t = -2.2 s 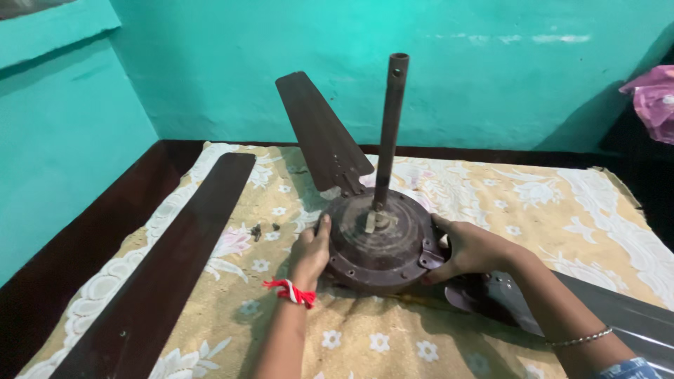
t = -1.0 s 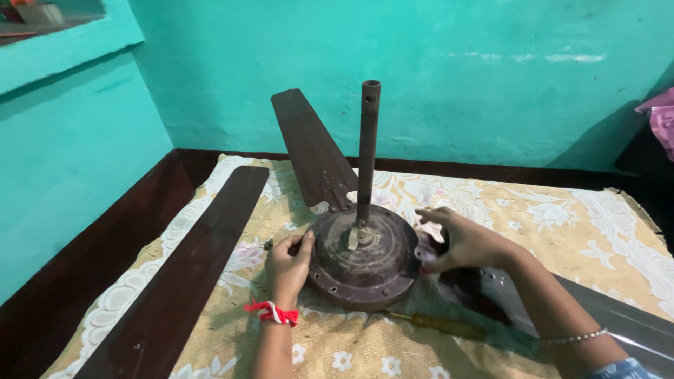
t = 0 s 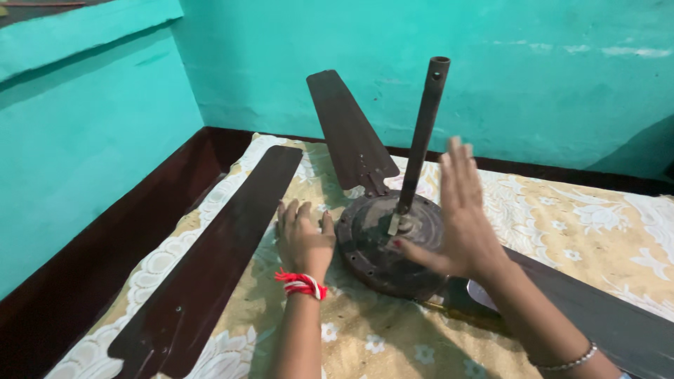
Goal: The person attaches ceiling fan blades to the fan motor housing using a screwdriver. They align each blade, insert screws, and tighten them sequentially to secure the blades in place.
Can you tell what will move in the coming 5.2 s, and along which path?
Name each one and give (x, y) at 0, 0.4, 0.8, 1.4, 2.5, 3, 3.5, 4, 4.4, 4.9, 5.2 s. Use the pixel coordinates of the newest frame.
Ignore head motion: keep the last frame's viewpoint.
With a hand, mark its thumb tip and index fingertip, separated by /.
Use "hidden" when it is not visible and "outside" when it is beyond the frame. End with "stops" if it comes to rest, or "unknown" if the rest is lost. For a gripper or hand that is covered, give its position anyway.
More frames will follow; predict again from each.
dark brown fan blade: (590, 313) (590, 313) (590, 313) (590, 313) (590, 313) (590, 313) (590, 313) (590, 313) (590, 313) outside outside
left hand: (326, 213)/(307, 204) (277, 221)/(250, 204) (280, 243)/(256, 216) (281, 239)/(282, 212) (284, 227)/(289, 211) (290, 221)/(295, 205) (380, 242)/(388, 214) (465, 247)/(482, 226) (472, 254)/(469, 240) (484, 278)/(484, 292) (486, 270)/(504, 281)
right hand: (396, 240)/(448, 153) (305, 245)/(298, 197) (288, 261)/(285, 217) (298, 241)/(290, 229) (300, 242)/(296, 215) (308, 267)/(295, 242) (453, 234)/(451, 224) (512, 333)/(510, 324) (506, 344)/(504, 327) (528, 336)/(515, 248) (553, 327)/(507, 250)

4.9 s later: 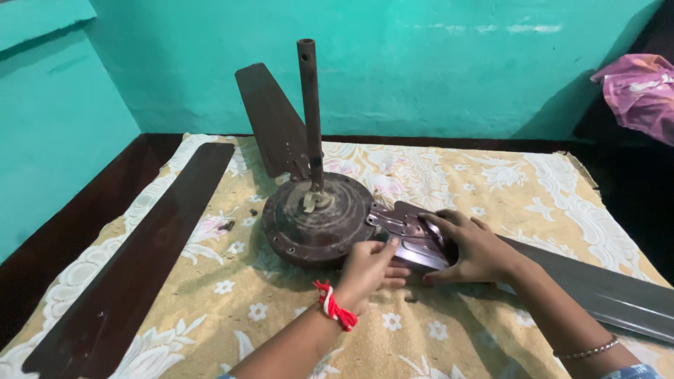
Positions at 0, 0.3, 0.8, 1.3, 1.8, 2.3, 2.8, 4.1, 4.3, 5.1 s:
dark brown fan blade: (548, 272) (550, 260) (528, 224) (524, 225) (504, 241) (507, 242) (505, 229) (496, 223) stops
small dark screw: (411, 299) (411, 299) (411, 299) (411, 299) (401, 266) (392, 235) (371, 206) hidden hidden (365, 205)
left hand: (395, 241)/(398, 255) (400, 235)/(416, 243) (395, 229)/(415, 235) (394, 230)/(413, 233) (394, 232)/(411, 237) (399, 233)/(412, 237) (398, 246)/(402, 243) (400, 230)/(414, 230) stops
right hand: (430, 287)/(421, 212) (451, 275)/(415, 214) (450, 266)/(409, 206) (443, 274)/(410, 202) (412, 314)/(406, 304) (405, 242)/(397, 233) (381, 206)/(374, 198) (375, 205)/(367, 202) stops

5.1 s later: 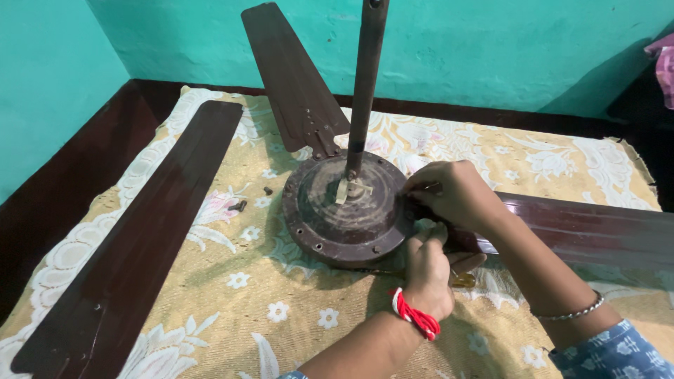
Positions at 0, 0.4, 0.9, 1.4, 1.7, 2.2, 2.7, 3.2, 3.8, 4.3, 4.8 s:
dark brown fan blade: (563, 230) (566, 231) (565, 236) (568, 250) (572, 255) (578, 259) (592, 261) stops
yellow-handled screwdriver: (458, 280) (458, 280) (458, 280) (458, 280) (456, 291) (434, 228) (471, 132) (456, 127) (484, 87) (508, 92) (483, 91)
left hand: (443, 224)/(457, 225) (442, 231)/(452, 231) (440, 230)/(451, 231) (442, 229)/(454, 233) (437, 282)/(430, 275) (386, 239)/(392, 228) (456, 134)/(461, 50) (451, 131)/(452, 53) (483, 94)/(482, 39) (497, 102)/(522, 36) (486, 91)/(491, 35)
right hand: (417, 198)/(406, 185) (417, 201)/(406, 187) (414, 198)/(413, 189) (414, 201)/(412, 190) (415, 203)/(411, 187) (417, 202)/(413, 191) (415, 205)/(415, 195) stops

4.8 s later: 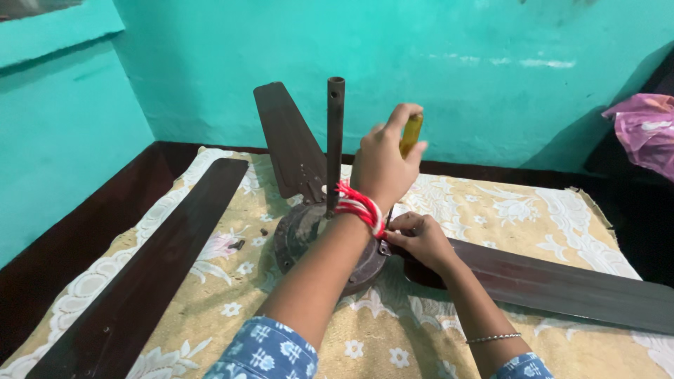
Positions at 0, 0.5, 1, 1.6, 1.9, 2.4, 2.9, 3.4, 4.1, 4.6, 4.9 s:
yellow-handled screwdriver: (409, 142) (405, 138) (424, 138) (418, 129) (420, 127) (418, 136) (416, 145) (413, 138) (410, 135) (414, 140) (423, 132)
left hand: (421, 142)/(417, 105) (420, 139)/(415, 106) (428, 151)/(431, 101) (413, 151)/(415, 99) (414, 167)/(435, 113) (413, 166)/(431, 124) (415, 160)/(427, 114) (419, 152)/(427, 106) (421, 142)/(422, 101) (430, 145)/(424, 107) (425, 144)/(425, 96)

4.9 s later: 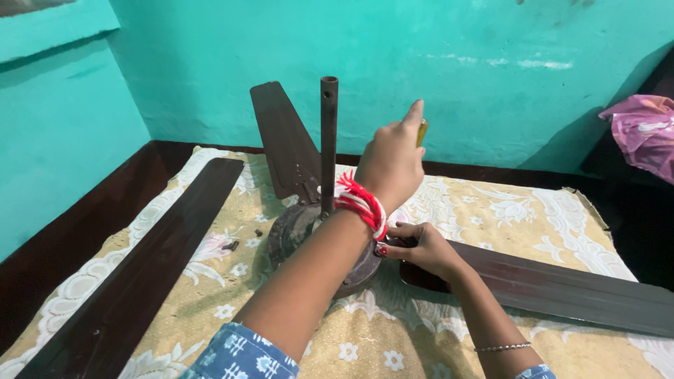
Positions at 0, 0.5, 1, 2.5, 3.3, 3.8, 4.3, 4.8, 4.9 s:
yellow-handled screwdriver: (420, 137) (422, 146) (425, 152) (421, 144) (402, 138) (406, 137) (409, 139) (414, 137) (414, 134)
left hand: (423, 150)/(423, 101) (420, 159)/(434, 117) (432, 162)/(443, 124) (433, 150)/(436, 119) (425, 139)/(414, 115) (425, 134)/(423, 116) (424, 133)/(422, 116) (429, 133)/(431, 115) (429, 135)/(433, 114)

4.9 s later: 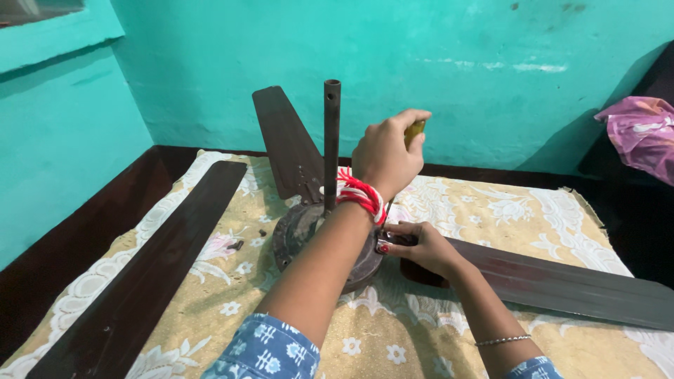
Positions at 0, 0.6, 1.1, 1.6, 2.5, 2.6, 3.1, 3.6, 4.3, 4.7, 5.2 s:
yellow-handled screwdriver: (412, 135) (397, 138) (408, 140) (401, 143) (402, 139) (405, 139) (403, 140) (403, 147) (414, 151) (402, 145) (401, 140)
left hand: (426, 136)/(429, 116) (416, 139)/(412, 118) (429, 133)/(431, 109) (418, 137)/(420, 113) (418, 140)/(416, 121) (418, 140)/(422, 117) (420, 134)/(424, 105) (421, 148)/(418, 122) (432, 148)/(433, 125) (420, 140)/(418, 122) (420, 138)/(421, 122)

